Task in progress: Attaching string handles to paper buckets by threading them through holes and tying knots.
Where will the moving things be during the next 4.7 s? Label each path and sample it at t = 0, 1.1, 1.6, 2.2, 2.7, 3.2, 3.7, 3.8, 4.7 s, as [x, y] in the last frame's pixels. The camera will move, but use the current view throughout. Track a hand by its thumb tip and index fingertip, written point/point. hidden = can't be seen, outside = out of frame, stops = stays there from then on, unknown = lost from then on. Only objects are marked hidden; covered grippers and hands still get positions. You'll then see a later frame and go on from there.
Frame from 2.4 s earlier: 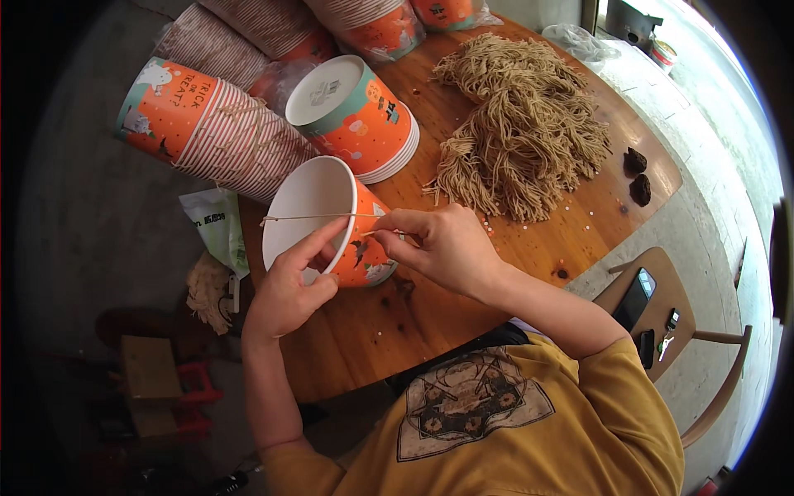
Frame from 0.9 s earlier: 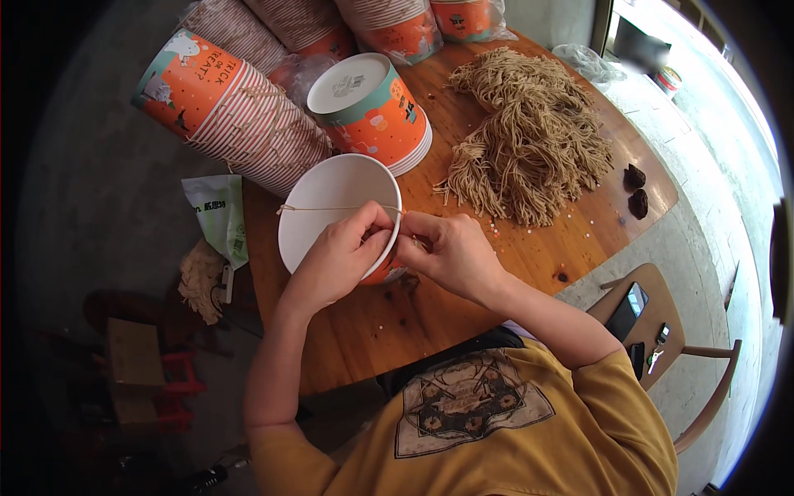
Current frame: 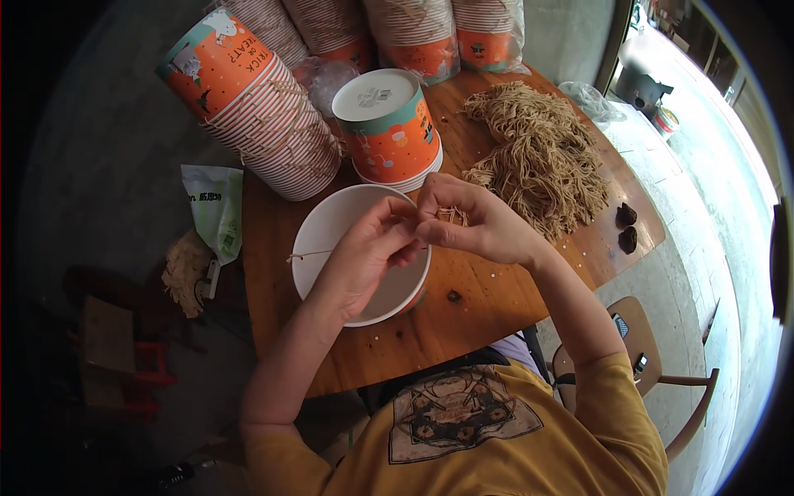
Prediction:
piece of tan twine: [328, 252] [327, 251] [331, 255] [331, 254] [344, 247] [352, 241] [351, 246] [352, 246] [344, 248]
left hand: [410, 214]/[416, 220] [424, 223]/[433, 220] [436, 233]/[435, 223] [441, 248]/[440, 214] [443, 244]/[438, 214] [441, 241]/[437, 209] [436, 247]/[433, 227] [431, 245]/[429, 229] [423, 237]/[424, 221]
right hand: [421, 234]/[429, 231] [432, 246]/[443, 238] [446, 226]/[428, 210] [462, 244]/[465, 235] [454, 245]/[462, 237] [455, 241]/[460, 229] [454, 244]/[457, 227] [454, 244]/[456, 228] [448, 244]/[451, 238]

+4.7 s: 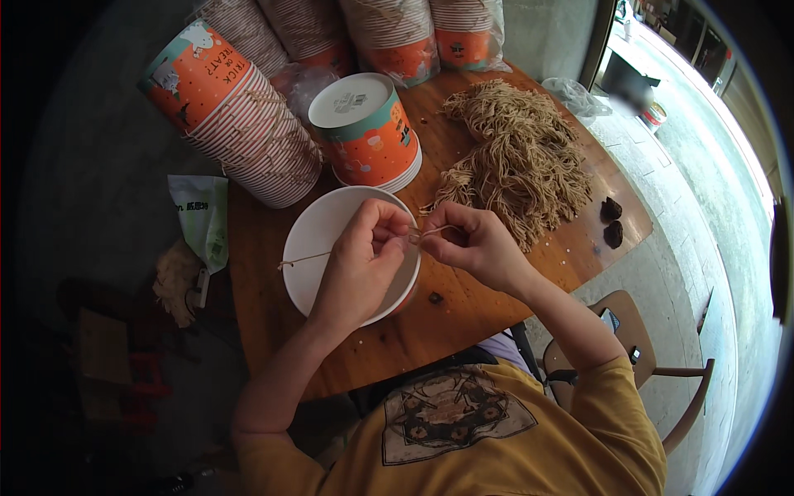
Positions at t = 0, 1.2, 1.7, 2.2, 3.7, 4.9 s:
piece of tan twine: [323, 254] [321, 258] [321, 254] [324, 248] [337, 243] [326, 250]
left hand: [400, 240]/[401, 225] [405, 237]/[398, 204] [408, 230]/[399, 203] [412, 231]/[401, 200] [416, 243]/[413, 226] [420, 275]/[417, 263]
right hand: [426, 247]/[429, 241] [422, 236]/[428, 236] [424, 236]/[430, 232] [430, 238]/[434, 232] [441, 204]/[437, 207] [406, 266]/[395, 253]

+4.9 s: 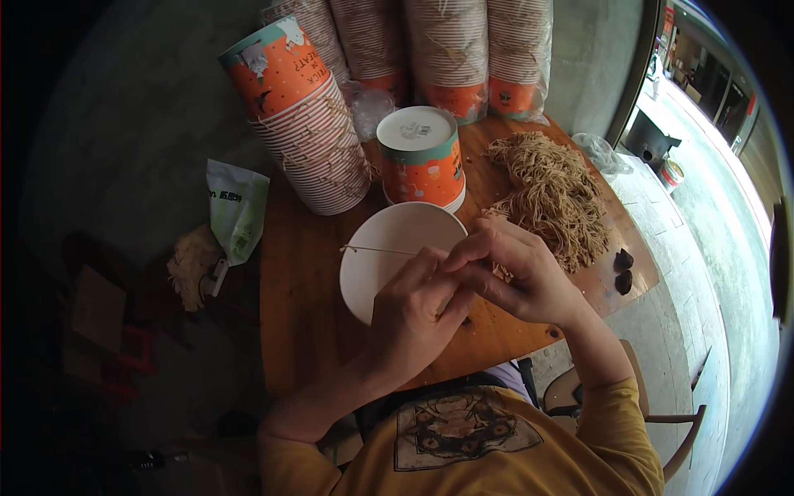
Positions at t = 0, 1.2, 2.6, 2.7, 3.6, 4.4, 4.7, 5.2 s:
orange Halloween paper bucket: [402, 265] outside [277, 66] stops
orange Halloween paper bucket: [421, 156] [421, 156] [421, 156] [416, 146] [444, 160] [399, 258] [379, 247] [387, 245]
piece of tan twine: [395, 252] [387, 57] hidden hidden hidden hidden hidden hidden
left hand: [468, 288]/[469, 277] outside [355, 193]/[356, 189] [375, 196]/[373, 189] [364, 153]/[380, 135] [353, 258]/[359, 256] [362, 266]/[363, 257] [385, 280]/[394, 238]
right hand: [466, 275]/[461, 262] outside [394, 139]/[394, 114] [392, 133]/[392, 108] [520, 215]/[501, 203] [514, 209]/[501, 200] [495, 211]/[492, 207] [439, 314]/[416, 303]

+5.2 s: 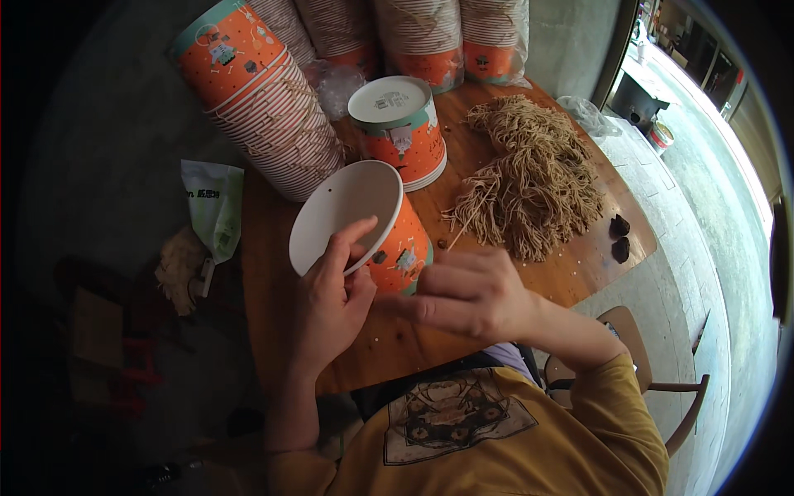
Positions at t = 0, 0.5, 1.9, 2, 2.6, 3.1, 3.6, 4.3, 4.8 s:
orange Halloween paper bucket: [362, 231] [363, 226] [365, 220] [364, 221] [361, 220] [359, 220] [364, 220] [395, 224] [395, 224]
piece of tan twine: [457, 238] [453, 255] [404, 254] [397, 255] [395, 261] [387, 247] [394, 242] [449, 254] [451, 202]
left hand: [362, 271]/[367, 224] [346, 266]/[350, 209] [389, 260]/[389, 252] [388, 260]/[385, 254] [380, 263]/[376, 255] [375, 257]/[365, 221] [376, 253]/[387, 234] [419, 217]/[416, 221] [455, 208]/[456, 215]
right hand: [422, 305]/[394, 297] [381, 333]/[375, 325] [410, 256]/[414, 255] [404, 259]/[408, 259] [400, 251]/[405, 251] [390, 243]/[399, 239] [397, 245]/[408, 238] [470, 279]/[479, 279] [459, 211]/[461, 205]

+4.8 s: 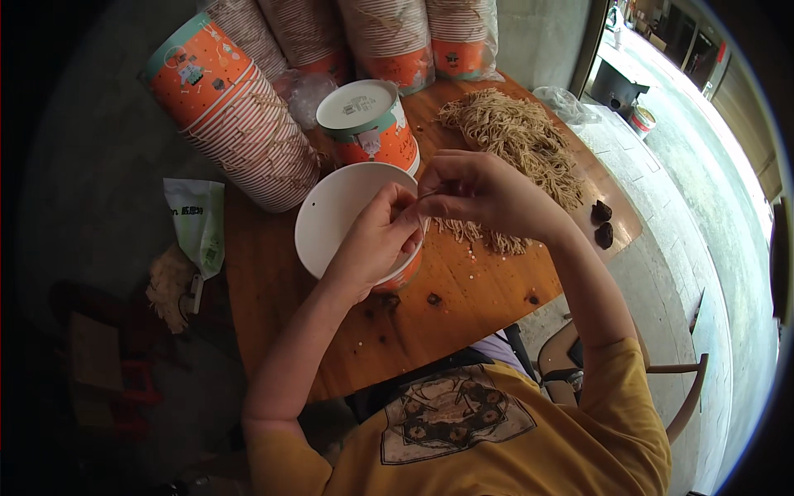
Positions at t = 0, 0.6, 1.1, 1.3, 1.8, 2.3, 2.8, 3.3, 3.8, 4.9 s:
piece of tan twine: [419, 201] [424, 202] [426, 202] [425, 201] [429, 219] [426, 227] [426, 232] [437, 225] [427, 233] [430, 227]
left hand: [424, 206]/[426, 213] [419, 207]/[425, 219] [421, 204]/[426, 216] [422, 204]/[426, 216] [421, 214]/[430, 215] [422, 228]/[423, 218] [420, 231]/[421, 218] [425, 242]/[430, 223] [420, 238]/[425, 195] [423, 228]/[419, 228]
right hand: [426, 209]/[429, 202] [433, 220]/[444, 208] [440, 221]/[445, 219] [436, 216]/[444, 217] [429, 236]/[437, 230] [438, 221]/[434, 208] [439, 231]/[445, 223] [448, 229]/[447, 221] [435, 240]/[440, 228] [439, 234]/[444, 227]

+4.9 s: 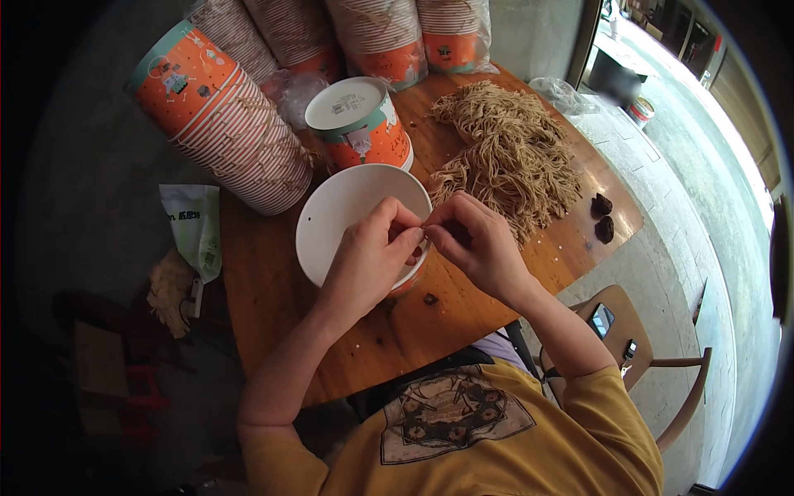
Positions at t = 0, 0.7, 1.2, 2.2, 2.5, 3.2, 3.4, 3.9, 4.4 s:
piece of tan twine: [423, 227] [424, 230] [426, 229] [431, 229] [430, 229] [432, 239] [434, 239] [436, 236] [437, 233]
left hand: [417, 229]/[412, 228] [417, 230]/[404, 218] [423, 235]/[416, 219] [422, 230]/[426, 236] [422, 227]/[428, 233] [422, 229]/[427, 238] [424, 228]/[424, 240] [431, 238]/[431, 237] [425, 231]/[421, 233]
right hand: [433, 235]/[438, 227] [433, 236]/[436, 228] [434, 233]/[438, 226] [437, 228]/[441, 220] [440, 232]/[443, 218] [442, 250]/[436, 240] [440, 250]/[444, 237] [442, 235]/[443, 229] [448, 227]/[449, 229]

